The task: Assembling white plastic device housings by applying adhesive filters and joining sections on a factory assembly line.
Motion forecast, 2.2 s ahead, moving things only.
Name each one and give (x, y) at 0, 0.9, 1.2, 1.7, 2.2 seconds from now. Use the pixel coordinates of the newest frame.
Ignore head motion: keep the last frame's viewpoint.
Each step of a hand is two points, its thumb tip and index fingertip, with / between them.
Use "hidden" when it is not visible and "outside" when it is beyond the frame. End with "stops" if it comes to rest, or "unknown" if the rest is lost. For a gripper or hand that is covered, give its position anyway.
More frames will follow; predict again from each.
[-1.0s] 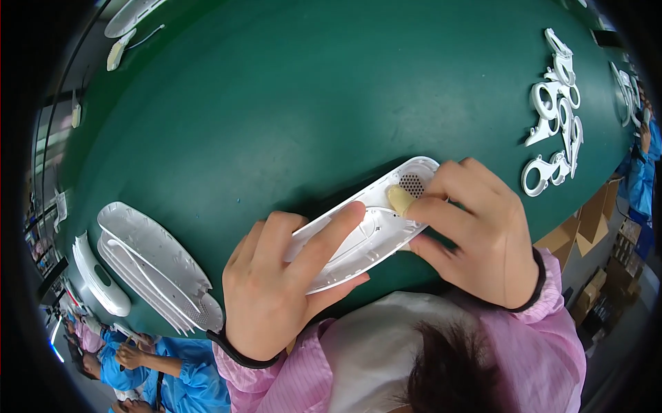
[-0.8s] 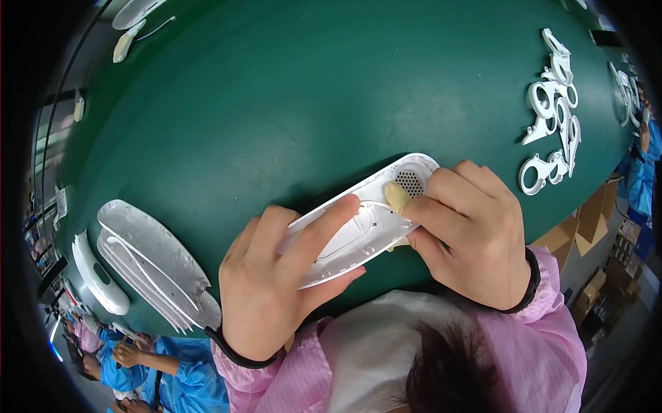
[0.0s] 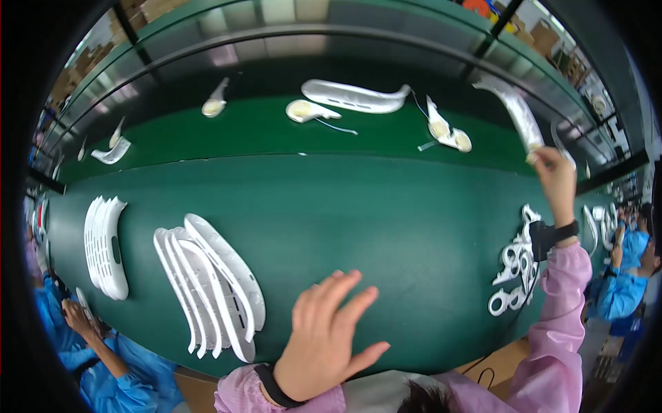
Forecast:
white housing shell with speaker grille: (516, 112) (519, 133) stops
white housing shell with speaker grille: (355, 98) (379, 285) (354, 303) (381, 310) (422, 326)
white plastic ring bracket: (504, 300) (504, 300) (504, 300) (466, 320) (337, 328)
left hand: (385, 346)/(374, 293) (342, 342)/(311, 294) (311, 338)/(322, 296) (325, 343)/(343, 293) (331, 345)/(337, 339)
right hand: (529, 166)/(535, 151) (357, 382)/(346, 310) (466, 328)/(478, 293) (476, 319)/(472, 304) (367, 363)/(376, 313)

